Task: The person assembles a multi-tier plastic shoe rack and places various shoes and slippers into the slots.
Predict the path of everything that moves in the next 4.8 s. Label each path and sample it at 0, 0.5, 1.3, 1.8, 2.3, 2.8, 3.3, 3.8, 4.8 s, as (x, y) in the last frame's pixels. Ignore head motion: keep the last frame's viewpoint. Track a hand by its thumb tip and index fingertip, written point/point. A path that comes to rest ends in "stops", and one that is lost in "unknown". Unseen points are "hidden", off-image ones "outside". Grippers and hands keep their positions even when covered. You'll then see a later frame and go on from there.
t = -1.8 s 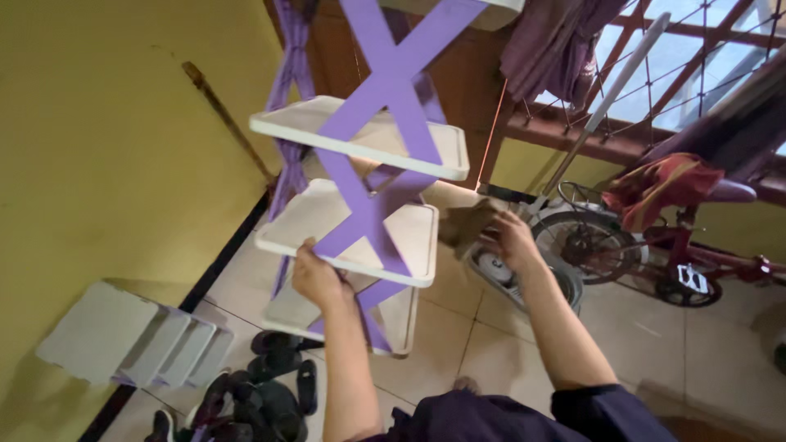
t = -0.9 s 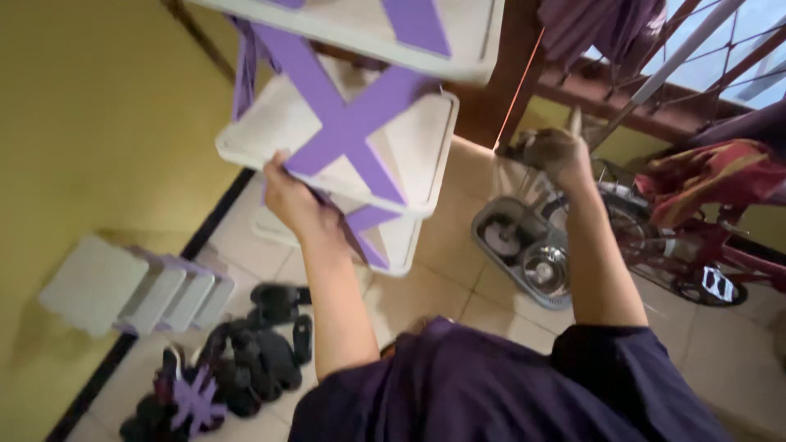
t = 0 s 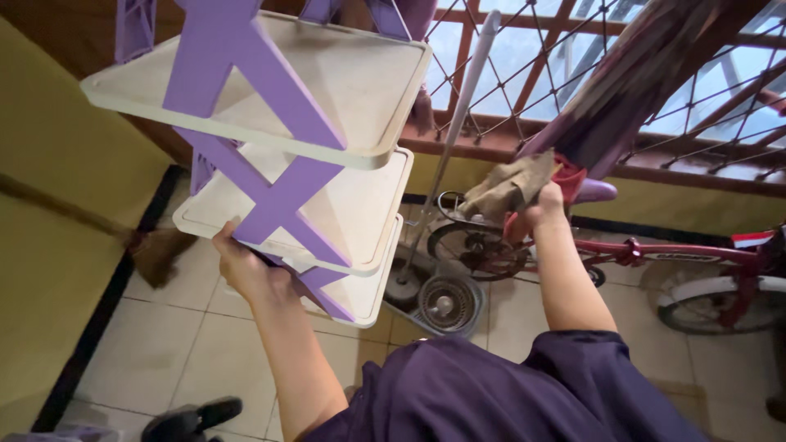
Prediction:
large white and purple shoe rack: (282, 160) (258, 156) (211, 218) (205, 246) (142, 294) (82, 314) (3, 388) outside (42, 394)
brown cleaning cloth: (510, 184) (570, 142) (548, 161) hidden hidden hidden hidden hidden hidden
left hand: (223, 217)/(239, 206) (225, 216)/(236, 209) (174, 312)/(185, 301) (151, 396)/(161, 376) outside outside outside outside outside
right hand: (541, 167)/(524, 159) (585, 125)/(582, 120) (395, 128)/(357, 138) (279, 173)/(250, 190) (212, 266)/(172, 263) (130, 329)/(94, 331) (33, 405)/(21, 410) outside outside

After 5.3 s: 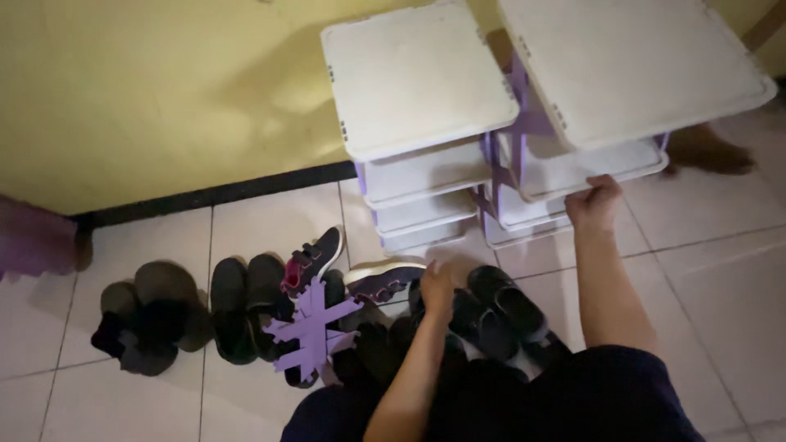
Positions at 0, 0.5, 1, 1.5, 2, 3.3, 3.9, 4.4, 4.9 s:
large white and purple shoe rack: (602, 117) (579, 128) (569, 134) (550, 141) (533, 149) stops
dark sneaker with pink trim: (312, 260) (312, 260) (312, 260) (312, 260) (312, 260) (319, 255) (311, 252) (332, 249) (397, 230)
dark sneaker with pink trim: (384, 280) (384, 280) (384, 280) (384, 280) (384, 280) (387, 277) (393, 273) (413, 237) (430, 224)
left hand: (447, 264)/(441, 261) (418, 247)/(421, 247) (399, 238)/(408, 235) (396, 228)/(400, 223) (400, 227)/(402, 224) (321, 270)/(311, 258) (311, 268)/(306, 266) (346, 265)/(344, 268) (413, 244)/(407, 244)
right hand: (593, 178)/(603, 185) (572, 175)/(578, 177) (547, 170)/(543, 157) (536, 163)/(520, 152) (513, 203)/(506, 204) (376, 297)/(400, 285) (390, 275)/(410, 271) (424, 239)/(425, 229) (427, 218)/(437, 198)

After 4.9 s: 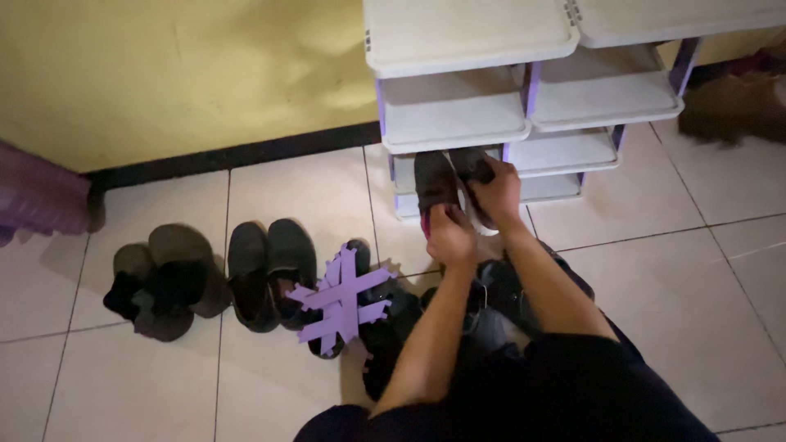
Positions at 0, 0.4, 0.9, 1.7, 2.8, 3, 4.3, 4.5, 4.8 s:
dark sneaker with pink trim: (437, 188) (426, 169) (433, 178) (445, 141) (449, 189) stops
dark sneaker with pink trim: (476, 184) (473, 167) (474, 177) (476, 145) (484, 182) stops
black glittery strap shoe: hidden hidden hidden hidden (427, 317) (427, 317) (439, 262) (424, 250) (424, 234)
black glittery strap shoe: (466, 287) (466, 287) (466, 287) (466, 287) (452, 279) (455, 283) (520, 241) (511, 243) (501, 254)
left hand: (454, 208)/(447, 208) (450, 179)/(446, 167) (441, 222)/(423, 194) (444, 177)/(426, 151) (433, 305)/(421, 300) (431, 330)/(413, 315) (443, 276)/(427, 264) (461, 273)/(432, 256) (470, 267)/(454, 245)
right hand: (470, 181)/(483, 156) (455, 176)/(451, 155) (470, 218)/(479, 192) (484, 178)/(488, 150) (458, 328)/(452, 306) (450, 315)/(442, 296) (528, 211)/(518, 205) (505, 239)/(490, 219) (468, 227)/(477, 236)

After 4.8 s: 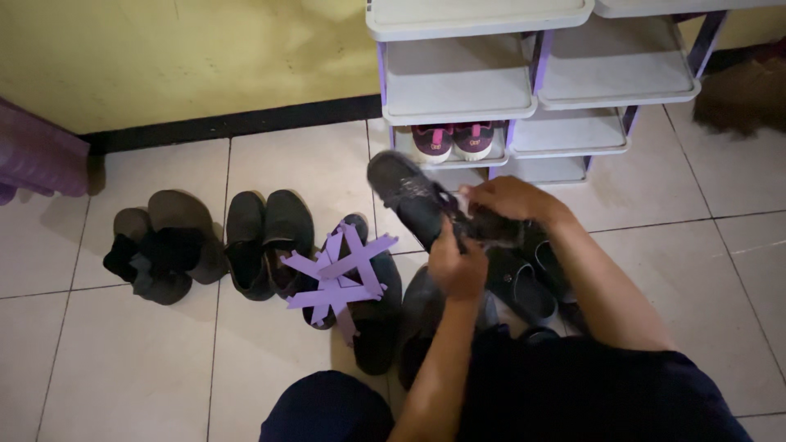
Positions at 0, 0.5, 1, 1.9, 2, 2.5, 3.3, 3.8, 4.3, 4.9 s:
black glittery strap shoe: (415, 200) (453, 179) (445, 179) (439, 190) (420, 187) (413, 188) (376, 195) (396, 188) (424, 184) (411, 183)
black glittery strap shoe: (494, 225) (487, 226) (474, 232) (488, 202) (483, 199) (477, 207) (456, 249) stops
left hand: (461, 236)/(446, 213) (437, 223)/(427, 217) (458, 217)/(442, 201) (440, 227)/(424, 191) (428, 217)/(407, 190) (392, 200)/(402, 188) (351, 214)/(400, 194) (359, 209)/(409, 184) (387, 195)/(442, 191) (375, 196)/(434, 184)
right hand: (461, 196)/(472, 206) (472, 211)/(480, 202) (467, 208)/(465, 201) (479, 173)/(480, 163) (476, 171)/(486, 161) (461, 191)/(462, 173) (443, 262)/(440, 258) (469, 160)/(456, 156) (496, 140)/(501, 120) (451, 199)/(452, 163)

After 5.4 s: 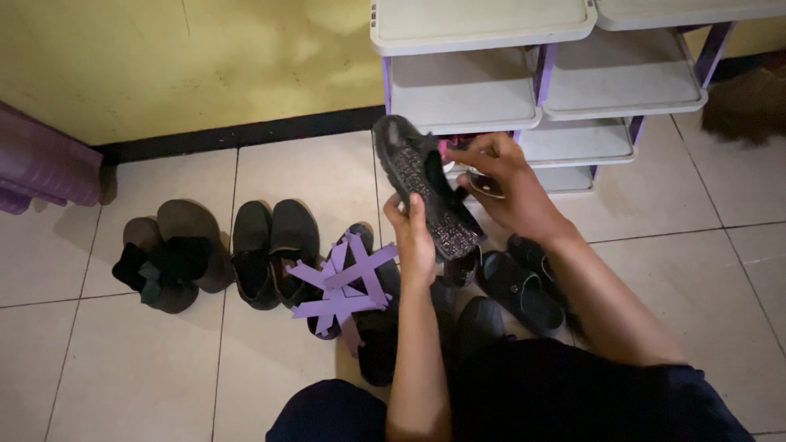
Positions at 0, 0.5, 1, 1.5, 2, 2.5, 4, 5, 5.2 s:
black glittery strap shoe: (426, 188) (398, 187) (394, 186) (372, 205) (402, 216) (465, 220) (531, 133) stops
black glittery strap shoe: (462, 264) (462, 264) (462, 264) (463, 237) (460, 225) (519, 204) (570, 132) stops
pair of black slide sandals: (531, 285) (531, 285) (531, 285) (531, 285) (531, 285) (531, 285) (531, 285) (522, 231) (548, 194)
left hand: (412, 195)/(404, 192) (399, 200)/(383, 199) (400, 197)/(378, 196) (355, 212)/(372, 201) (378, 216)/(405, 206) (441, 215)/(472, 213) (461, 240)/(468, 244) (456, 246)/(458, 253) (446, 243)/(449, 247)
right hand: (462, 185)/(448, 154) (438, 207)/(424, 190) (455, 211)/(429, 194) (454, 272)/(451, 261) (466, 239)/(464, 233) (487, 240)/(488, 216) (538, 227)/(547, 229) (540, 227)/(542, 222) (564, 197)/(565, 191)

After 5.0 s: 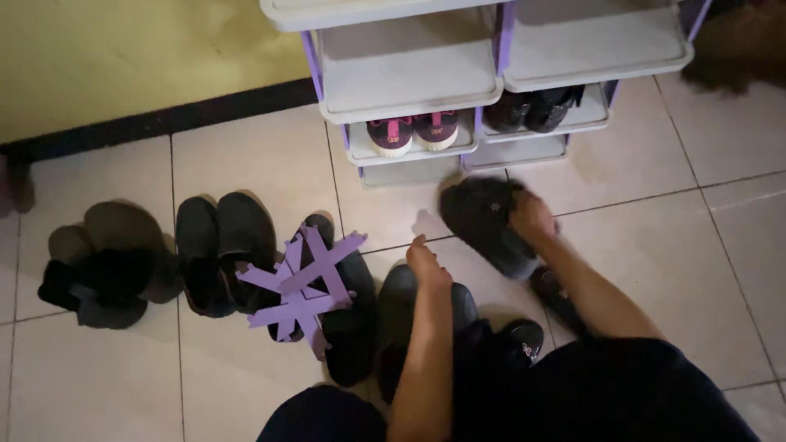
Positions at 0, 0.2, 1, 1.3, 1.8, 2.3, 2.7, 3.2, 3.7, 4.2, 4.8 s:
pair of black slide sandals: (491, 223) (519, 185) (521, 141) (512, 141) (498, 141) (488, 133) (488, 133) (488, 133) (478, 148) stops
left hand: (424, 238)/(426, 246) (412, 236)/(416, 240) (388, 244)/(390, 242) (389, 243)/(393, 243) (392, 240)/(395, 248) (392, 244)/(398, 245) (391, 244)/(395, 245) (394, 244)/(397, 244) (398, 247)/(401, 245) (396, 245)/(399, 242) (329, 254)/(330, 253)
right hand: (514, 209)/(515, 203) (538, 176)/(539, 169) (505, 104)/(527, 93) (500, 127)/(534, 106) (482, 140)/(497, 119) (436, 138)/(429, 127) (453, 129)/(448, 114) (441, 137)/(436, 129) (498, 135)/(511, 122) (476, 151)/(479, 142) (391, 259)/(387, 248)

